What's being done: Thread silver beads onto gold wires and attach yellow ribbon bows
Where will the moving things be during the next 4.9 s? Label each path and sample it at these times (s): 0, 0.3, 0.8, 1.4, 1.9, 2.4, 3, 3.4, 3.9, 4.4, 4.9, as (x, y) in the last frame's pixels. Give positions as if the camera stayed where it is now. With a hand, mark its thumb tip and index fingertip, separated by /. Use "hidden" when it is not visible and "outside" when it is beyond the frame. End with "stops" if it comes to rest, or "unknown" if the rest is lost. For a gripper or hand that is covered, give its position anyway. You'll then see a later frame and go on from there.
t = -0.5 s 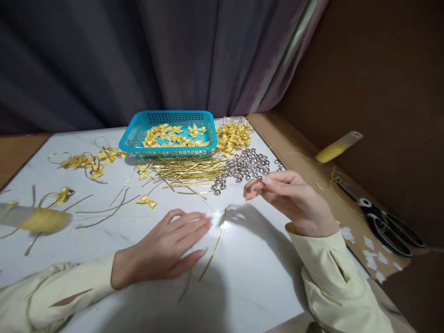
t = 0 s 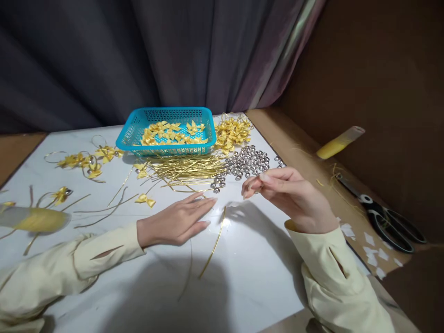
thin yellow thread: hidden hidden hidden hidden hidden hidden hidden hidden hidden (201, 241) (208, 220)
left hand: (207, 226)/(220, 203) (200, 202)/(207, 169) (208, 220)/(219, 200) (203, 210)/(217, 200) (223, 237)/(242, 210) (252, 313)/(254, 276) outside/(269, 313) outside/(267, 315) outside (202, 238)/(204, 245) (208, 222)/(215, 222)
right hand: (260, 178)/(254, 186) (260, 178)/(252, 188) (260, 177)/(256, 185) (265, 176)/(258, 185) (274, 184)/(265, 193) (283, 181)/(275, 190) (286, 184)/(274, 189) (286, 190)/(274, 192) (276, 189)/(265, 191) (227, 231)/(226, 244) (206, 219)/(219, 245)

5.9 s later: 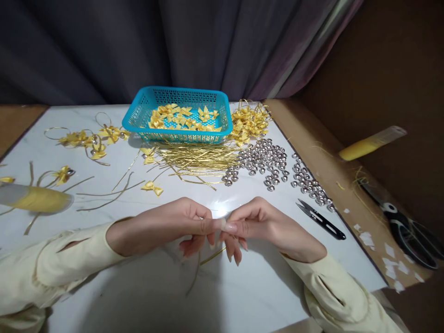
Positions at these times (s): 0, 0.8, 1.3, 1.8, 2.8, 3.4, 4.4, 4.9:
thin yellow thread: (223, 225) (220, 219) (223, 216) (221, 215) (223, 217) stops
left hand: (226, 222)/(209, 247) (224, 216)/(216, 226) (222, 214)/(234, 217) (212, 215)/(226, 216) (211, 220)/(218, 228) (213, 222)/(219, 229) (210, 222)/(218, 230) (202, 222)/(228, 214)
right hand: (221, 226)/(223, 254) (228, 230)/(243, 250) (229, 226)/(235, 250) (223, 225)/(230, 250) (231, 222)/(239, 250) (232, 224)/(240, 250) (231, 222)/(239, 248) (228, 223)/(237, 250)

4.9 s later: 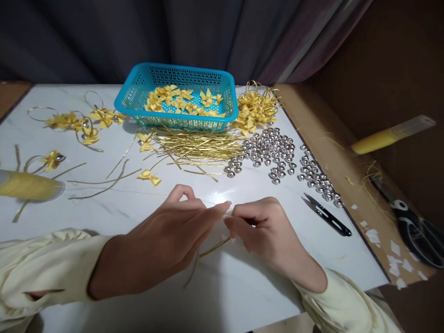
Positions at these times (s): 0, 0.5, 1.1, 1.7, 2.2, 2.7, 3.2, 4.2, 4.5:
left hand: (203, 217)/(232, 209) (207, 211)/(227, 206) (213, 210)/(228, 215) (214, 212)/(220, 223) (213, 214)/(214, 228) (212, 215)/(205, 237) (204, 215)/(201, 242) (201, 221)/(201, 240) (201, 222)/(203, 238)
right hand: (231, 218)/(240, 247) (222, 211)/(231, 240) (234, 211)/(251, 238) (234, 218)/(243, 245) (232, 217)/(240, 244) (227, 218)/(237, 242) (227, 218)/(237, 244) (225, 218)/(234, 241) (225, 218)/(234, 241)

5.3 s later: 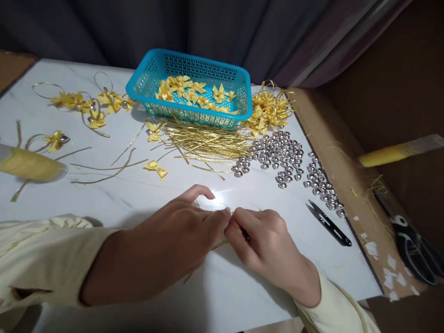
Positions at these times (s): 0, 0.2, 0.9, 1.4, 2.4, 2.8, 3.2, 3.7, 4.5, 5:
thin yellow thread: (230, 212) (230, 212) (230, 212) (230, 212) (230, 212) (229, 212) (230, 211) (229, 211) (228, 205) (241, 182)
left hand: (200, 223)/(218, 238) (201, 224)/(214, 240) (203, 221)/(216, 238) (205, 222)/(221, 236) (207, 219)/(221, 234) (208, 218)/(221, 234) (211, 218)/(224, 233) (213, 223)/(224, 230) (219, 205)/(218, 221) (244, 183)/(265, 210)
right hand: (233, 220)/(241, 242) (234, 218)/(241, 242) (234, 218)/(242, 242) (234, 218)/(241, 241) (232, 217)/(239, 241) (231, 219)/(239, 241) (233, 217)/(241, 241) (233, 218)/(240, 242) (247, 217)/(264, 242) unknown

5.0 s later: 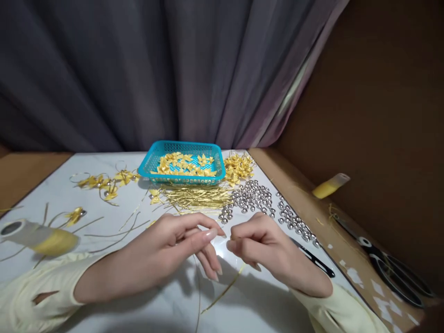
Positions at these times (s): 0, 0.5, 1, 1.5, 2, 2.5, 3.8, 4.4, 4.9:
thin yellow thread: (210, 230) (197, 227) (205, 226) (212, 224) stops
left hand: (210, 231)/(223, 244) (198, 229)/(217, 227) (200, 233)/(221, 217) (196, 236)/(218, 232) (197, 237)/(213, 237) (196, 234)/(214, 227) (194, 237)/(213, 239) (191, 238)/(213, 232) (188, 239)/(211, 235)
right hand: (234, 245)/(264, 261) (220, 238)/(250, 262) (218, 231)/(239, 258) (213, 228)/(229, 265) (212, 230)/(214, 268) (212, 231)/(210, 267) (213, 234)/(212, 266) stops

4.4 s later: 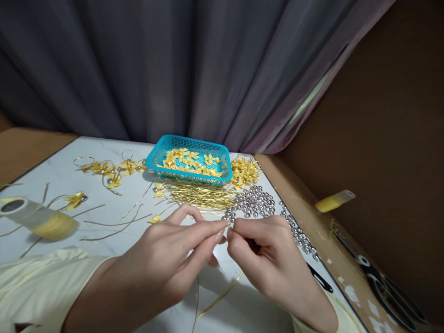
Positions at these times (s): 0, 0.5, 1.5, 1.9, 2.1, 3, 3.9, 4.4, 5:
left hand: (206, 237)/(229, 234) (202, 238)/(226, 237) (202, 238)/(225, 240) (202, 241)/(221, 247) (201, 242)/(221, 248) (201, 237)/(230, 231) (211, 236)/(225, 245) (205, 237)/(220, 249) (203, 237)/(217, 239)
right hand: (231, 235)/(232, 272) (232, 237)/(230, 273) (230, 236)/(235, 270) (227, 236)/(228, 269) (228, 235)/(231, 268) (229, 234)/(239, 266) (230, 236)/(234, 270) (231, 235)/(238, 268) (235, 233)/(260, 266)

